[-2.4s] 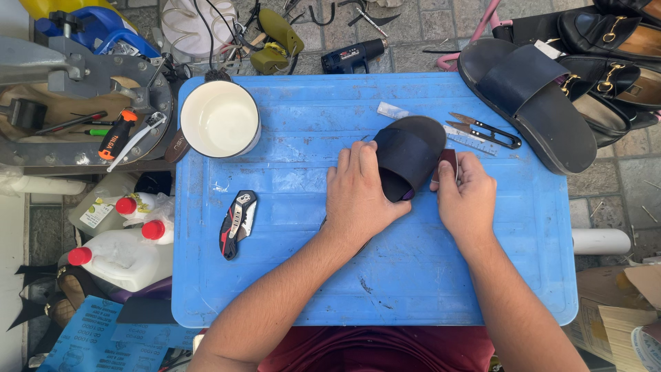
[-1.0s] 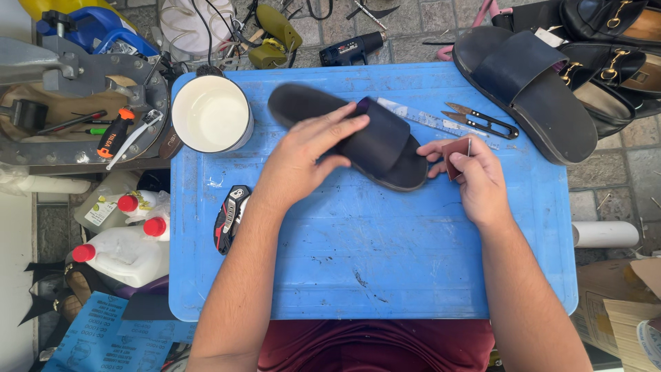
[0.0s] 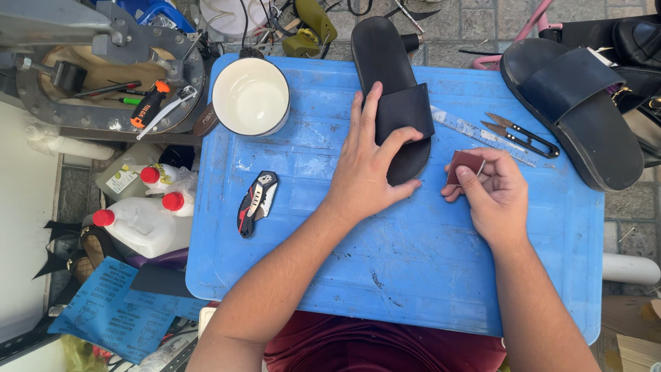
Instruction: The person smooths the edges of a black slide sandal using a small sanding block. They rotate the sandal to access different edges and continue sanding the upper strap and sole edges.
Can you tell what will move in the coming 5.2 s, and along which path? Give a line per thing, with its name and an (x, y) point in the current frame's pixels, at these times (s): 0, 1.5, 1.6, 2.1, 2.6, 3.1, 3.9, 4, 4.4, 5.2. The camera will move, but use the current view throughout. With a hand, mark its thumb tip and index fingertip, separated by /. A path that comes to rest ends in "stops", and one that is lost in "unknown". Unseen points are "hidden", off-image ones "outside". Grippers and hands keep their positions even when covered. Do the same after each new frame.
black slide sandal: (391, 100) (394, 100) (394, 100) (390, 100) (398, 101) (386, 105) (383, 156) (390, 144) (393, 179) (397, 178)
small reddish-brown folded sandpaper: (465, 168) (456, 172) (454, 172) (432, 169) (431, 177) (478, 168) (484, 183) (486, 173) (482, 152) (479, 151)
left hand: (417, 185)/(419, 137) (408, 170)/(402, 163) (388, 140)/(385, 137) (418, 147)/(383, 75) (426, 145)/(388, 84) (427, 143)/(355, 105) (391, 183)/(360, 140) (365, 179)/(373, 129) (375, 205)/(424, 148) (409, 196)/(430, 146)
right hand: (462, 169)/(466, 155) (452, 175)/(475, 151) (448, 175)/(467, 154) (420, 172)/(440, 154) (424, 176)/(442, 160) (470, 163)/(481, 155) (461, 169)/(482, 171) (464, 162)/(485, 163) (459, 147)/(479, 141) (464, 141)/(477, 138)

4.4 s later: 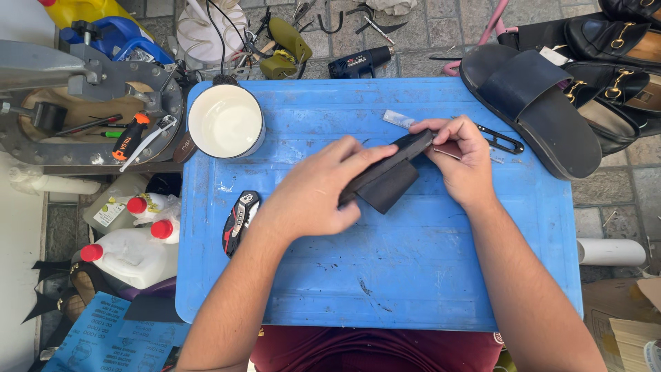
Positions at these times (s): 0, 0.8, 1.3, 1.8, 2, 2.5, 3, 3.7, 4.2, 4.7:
small reddish-brown folded sandpaper: (446, 151) (442, 150) (435, 141) (435, 137) (425, 142) (432, 137) (418, 151) (424, 140) (430, 134) (415, 152)
left hand: (348, 210)/(387, 152) (377, 199)/(393, 150) (377, 191)/(388, 146) stops
right hand: (425, 148)/(441, 141) (429, 142)/(439, 138) (426, 144)/(428, 135) (426, 142)/(425, 133) (418, 150)/(417, 142) (421, 144)/(420, 136) (410, 156)/(410, 147) (414, 149)/(413, 138) (420, 141)/(418, 134) (411, 151)/(409, 144)

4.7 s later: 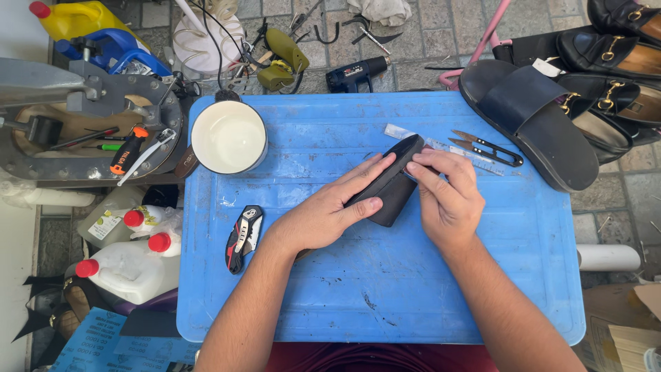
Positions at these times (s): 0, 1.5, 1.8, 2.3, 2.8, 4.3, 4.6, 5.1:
small reddish-brown folded sandpaper: (420, 167) (433, 152) (436, 152) (433, 151) (435, 148) (440, 148) (460, 146) (447, 148)
right hand: (416, 165)/(415, 159) (423, 161)/(420, 156) (426, 160)/(423, 154) (421, 159)/(421, 153) (424, 160)/(423, 154) (426, 157)/(424, 150) (463, 141)/(468, 133) (442, 156)/(465, 125)

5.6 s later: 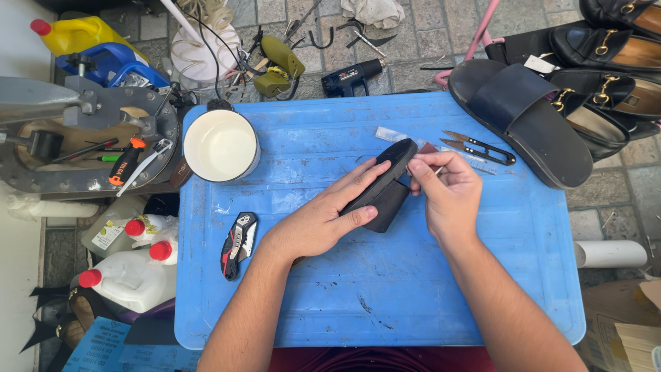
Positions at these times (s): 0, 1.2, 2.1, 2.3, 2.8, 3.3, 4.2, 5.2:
black slide sandal: (358, 200) (319, 180) (319, 177) (319, 177) (319, 177) (319, 177) (319, 177) (345, 197)
small reddish-brown folded sandpaper: (429, 159) (424, 156) (398, 188) (400, 192) (402, 207) (400, 200) (402, 208) (440, 162)
left hand: (376, 212)/(386, 165) (345, 164)/(309, 127) (391, 194)/(384, 173) (396, 201)/(390, 183) (398, 201)/(397, 192) (401, 205)/(389, 189) (405, 199)/(392, 196) (347, 207)/(353, 153)
right hand: (419, 164)/(423, 162) (429, 157)/(426, 137) (413, 192)/(408, 175) (404, 204)/(402, 175) (406, 195)/(405, 188) (408, 187)/(404, 182) (406, 184)/(400, 189) (438, 172)/(439, 149)

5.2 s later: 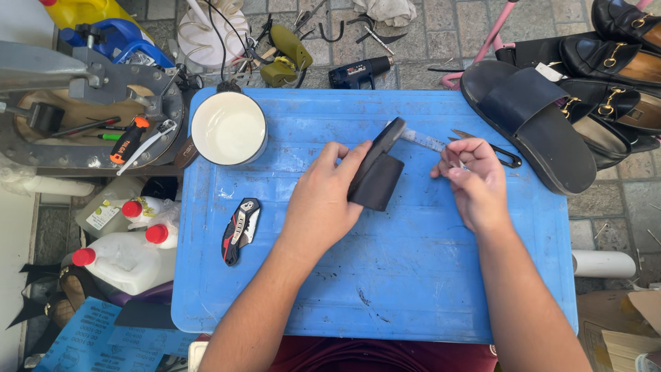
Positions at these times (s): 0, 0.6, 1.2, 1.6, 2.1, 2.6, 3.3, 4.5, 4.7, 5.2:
black slide sandal: (356, 187) (370, 199) (366, 198) (364, 198) (366, 196) (365, 197) (365, 198) (366, 197) (367, 197) (366, 206)
small reddish-brown folded sandpaper: (453, 159) (438, 158) (432, 158) (433, 155) (436, 153) (434, 153) (432, 155) (435, 152) (437, 148) (437, 155)
left hand: (357, 197)/(369, 143) (391, 239)/(398, 147) (386, 228)/(395, 143) (385, 226)/(394, 142) (385, 227)/(395, 145) (385, 226)/(395, 143) (384, 227)/(394, 142) (387, 225)/(396, 142) (391, 226)/(398, 144) (410, 196)/(417, 140)
right hand: (451, 169)/(454, 146) (420, 165)/(428, 150) (416, 166)/(421, 149) (414, 168)/(414, 156) (415, 164)/(413, 153) (413, 164)/(413, 155) (413, 163)/(412, 152) (413, 163)/(415, 151) (427, 151)/(425, 140) (445, 157)/(435, 153)

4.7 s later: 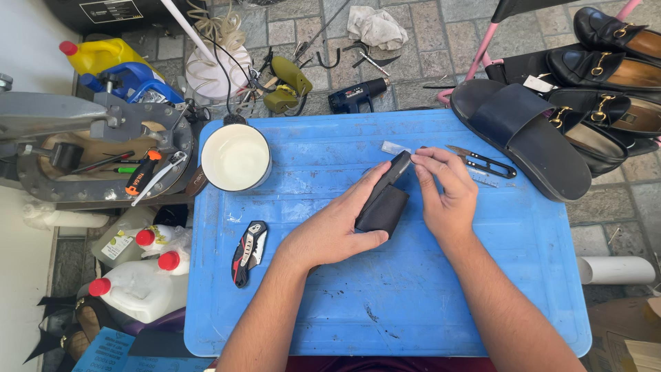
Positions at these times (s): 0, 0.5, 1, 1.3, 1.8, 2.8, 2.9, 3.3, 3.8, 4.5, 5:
black slide sandal: (362, 214) (363, 222) (367, 238) (365, 239) (363, 242) stops
small reddish-brown folded sandpaper: (427, 163) (428, 170) (435, 177) (426, 178) (424, 174) (423, 177) (423, 176) (418, 179) (421, 175) (421, 173) (415, 186)
left hand: (386, 241)/(388, 162) (403, 211)/(407, 158) (398, 221)/(403, 159) (394, 220)/(399, 152) (394, 222)/(400, 154) (395, 225)/(409, 155) (394, 225)/(409, 154) (390, 223)/(405, 145) stops
right hand: (417, 167)/(415, 157) (435, 171)/(426, 168) (426, 174)/(426, 163) (415, 177)/(424, 159) (408, 167)/(419, 166) (406, 179)/(420, 180) (408, 179)/(424, 180) (404, 180)/(420, 181) (406, 178)/(420, 178) (406, 177)/(420, 178) (400, 184)/(411, 186)

